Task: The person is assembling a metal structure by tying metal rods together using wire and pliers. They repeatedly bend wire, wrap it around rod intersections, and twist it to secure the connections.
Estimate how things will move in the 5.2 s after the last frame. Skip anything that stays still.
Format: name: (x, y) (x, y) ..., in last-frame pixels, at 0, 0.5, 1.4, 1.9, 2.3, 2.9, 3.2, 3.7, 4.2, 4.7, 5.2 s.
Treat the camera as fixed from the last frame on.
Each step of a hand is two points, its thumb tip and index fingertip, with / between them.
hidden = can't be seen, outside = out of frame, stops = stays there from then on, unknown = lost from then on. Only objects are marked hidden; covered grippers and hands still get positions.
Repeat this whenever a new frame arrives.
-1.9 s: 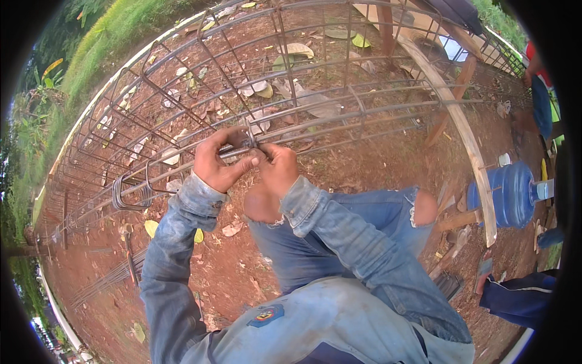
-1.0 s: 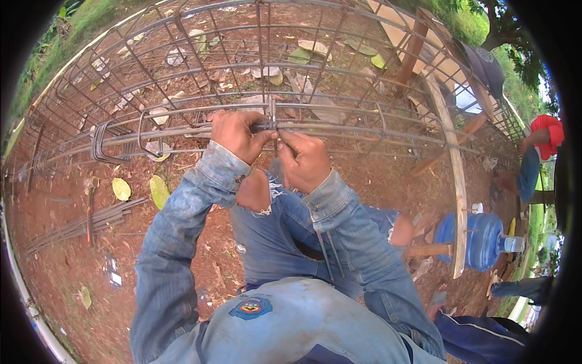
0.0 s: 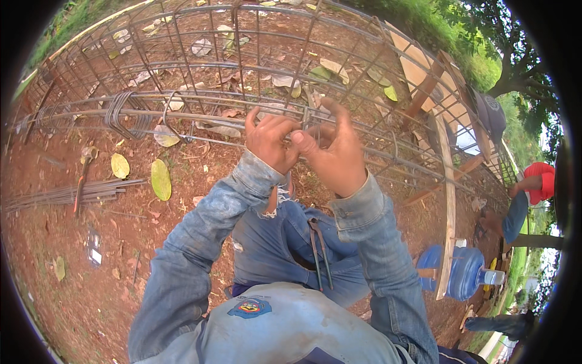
green-handled pliers: (319, 248) (319, 248) (319, 248) (319, 248) (319, 248) (319, 237) (316, 240) (332, 240) (353, 239) (380, 237) (222, 252)
left hand: (301, 138)/(297, 129) (297, 136)/(294, 129) (296, 132)/(291, 128) (295, 121)/(287, 119) (302, 129)/(297, 124) (291, 136)/(296, 133) (289, 134)/(293, 134) (416, 340)/(415, 325) outside (144, 241)/(132, 236) (140, 250)/(127, 241)
right hand: (299, 133)/(323, 104) (309, 125)/(305, 120) (299, 120)/(301, 122) (296, 139)/(298, 136) (232, 158)/(260, 124) (306, 256)/(315, 240) (311, 262)/(320, 248) (320, 258)/(320, 249) (314, 292)/(316, 274) (358, 270)/(371, 241) (193, 260)/(192, 253)

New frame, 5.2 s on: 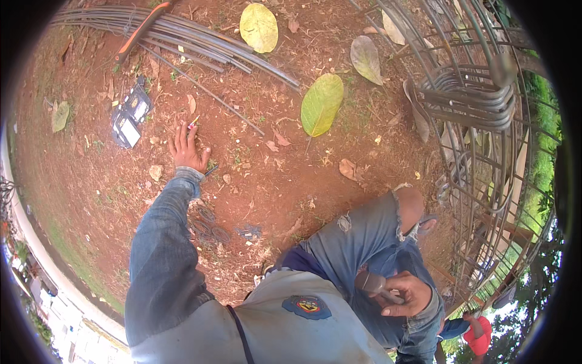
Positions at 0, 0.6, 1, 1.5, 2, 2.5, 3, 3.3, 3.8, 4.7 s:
green-handled pliers: (384, 291) (386, 298) (452, 311) (473, 286) (464, 295) (467, 298) (451, 296) (429, 292) (427, 285) (440, 271)
thin tie wire: hidden hidden hidden (477, 254) (476, 264) (479, 269) (472, 266) (463, 263) (461, 257) (456, 230)
left hand: (208, 147)/(194, 126) (203, 130)/(192, 111) (207, 108)/(196, 92) (441, 259)/(473, 228) (462, 264)/(496, 242) (463, 265)/(492, 249) (462, 266)/(488, 249) (459, 266)/(487, 249) (462, 266)/(495, 246) (460, 250)/(486, 232)
right hand: (383, 313)/(373, 292) (385, 324)/(401, 326) (440, 341)/(441, 347) (475, 322)/(482, 319) (473, 327)/(480, 321) (484, 323)/(486, 323) (456, 325)/(459, 330) (438, 310)/(427, 312) (430, 303)/(429, 303) (424, 286)/(428, 283)

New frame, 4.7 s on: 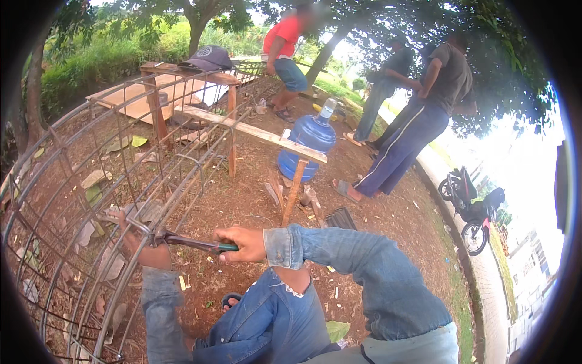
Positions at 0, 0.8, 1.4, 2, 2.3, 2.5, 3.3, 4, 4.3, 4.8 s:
green-handled pliers: (195, 243) (194, 237) (201, 230) (206, 214) (199, 207) (202, 203) (211, 229) (199, 231) (195, 216) (201, 218)
thin tie wire: (152, 238) (131, 221) (148, 224) (153, 218) (150, 221) (157, 223) (150, 230) (143, 229) (143, 229) (148, 232)
left hand: (161, 228)/(122, 212) (172, 232)/(183, 227) (190, 214)/(200, 211) (166, 260)/(124, 242) (172, 230)/(118, 206) (173, 227)/(120, 208) (168, 231)/(124, 215) (157, 228)/(118, 216) (160, 232)/(122, 217) (161, 232)/(125, 218)
right hand: (221, 259)/(217, 245) (199, 240)/(201, 238) (243, 253)/(234, 219) (259, 215)/(238, 185) (257, 201)/(233, 175) (256, 188)/(232, 169) (245, 226)/(252, 242) (263, 251)/(239, 217) (247, 215)/(216, 192) (265, 213)/(243, 195)

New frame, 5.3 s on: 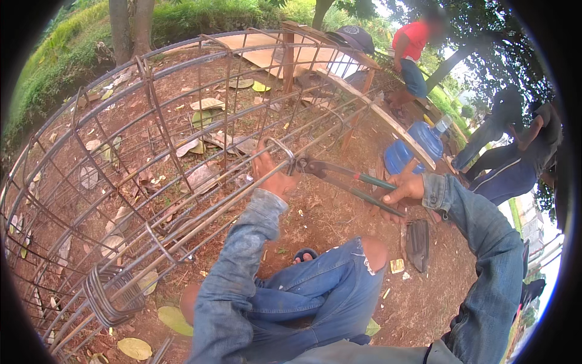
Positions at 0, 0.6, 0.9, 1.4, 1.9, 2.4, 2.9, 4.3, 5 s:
green-handled pliers: (350, 183) (350, 189) (331, 184) (350, 167) (344, 169) (343, 161) (344, 189) (351, 193) (345, 181)
thin tie wire: (295, 165) (296, 167) (277, 163) (285, 162) (294, 164) (293, 166) (293, 170) (300, 172) (298, 166)
right hand: (385, 201)/(380, 210) (391, 225)/(370, 221) (374, 225)/(366, 188) (390, 177)/(385, 150) (382, 190)/(374, 175) (373, 168)/(366, 157) (374, 204)/(369, 226) (373, 221)/(372, 207) (380, 210)/(373, 170)

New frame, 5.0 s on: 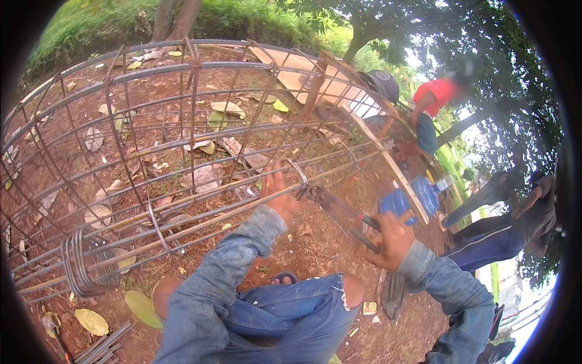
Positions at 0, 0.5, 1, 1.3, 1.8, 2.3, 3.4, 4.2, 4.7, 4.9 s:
green-handled pliers: (346, 217) (345, 223) (317, 253) (330, 244) (339, 241) (317, 254) (344, 231) (353, 220) stops
thin tie wire: (305, 192) (304, 192) (308, 193) (295, 194) (294, 192) (261, 195) (302, 199) (305, 195) stops
left hand: (309, 197)/(276, 158) (305, 199)/(276, 158) (301, 201)/(273, 158) (279, 206)/(263, 192) (268, 205)/(264, 201) (263, 207)/(263, 201) (309, 210)/(307, 212) stops
right hand: (371, 251)/(374, 213) (362, 255)/(356, 241) (343, 290)/(334, 283) (350, 257)/(340, 261) (337, 282)/(290, 251) (335, 294)/(292, 266) (369, 260)/(343, 237) (356, 248)/(351, 232) (358, 247)/(353, 230) (357, 237)/(356, 231)

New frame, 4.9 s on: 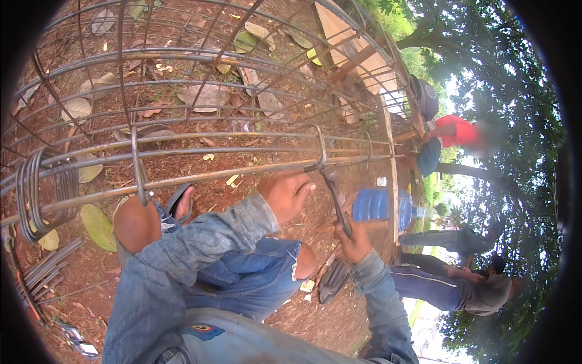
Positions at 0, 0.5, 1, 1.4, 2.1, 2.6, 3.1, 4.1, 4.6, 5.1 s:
green-handled pliers: (336, 202) (329, 209) (318, 194) (299, 207) (334, 227) stops
thin tie wire: (311, 168) (312, 168) (304, 166) (298, 159) (295, 219) (274, 243) (270, 262) (284, 265) (219, 240) (220, 250)
left hand: (313, 187)/(306, 185) (316, 185)/(310, 182) (308, 177)/(299, 171) (306, 164)/(302, 167) (298, 206)/(300, 208) (264, 201)/(273, 212) (207, 172)/(229, 186) (230, 199)/(253, 218) (187, 169)/(204, 185) (188, 168)/(201, 195)
right hand: (335, 227)/(336, 220) (331, 230)/(324, 227) (319, 216)/(324, 204) (272, 216)/(279, 201) (319, 240)/(333, 224) (292, 237)/(285, 232) (298, 286)/(305, 282) (302, 268)/(290, 261) (331, 263)/(337, 245) (252, 292)/(257, 275)

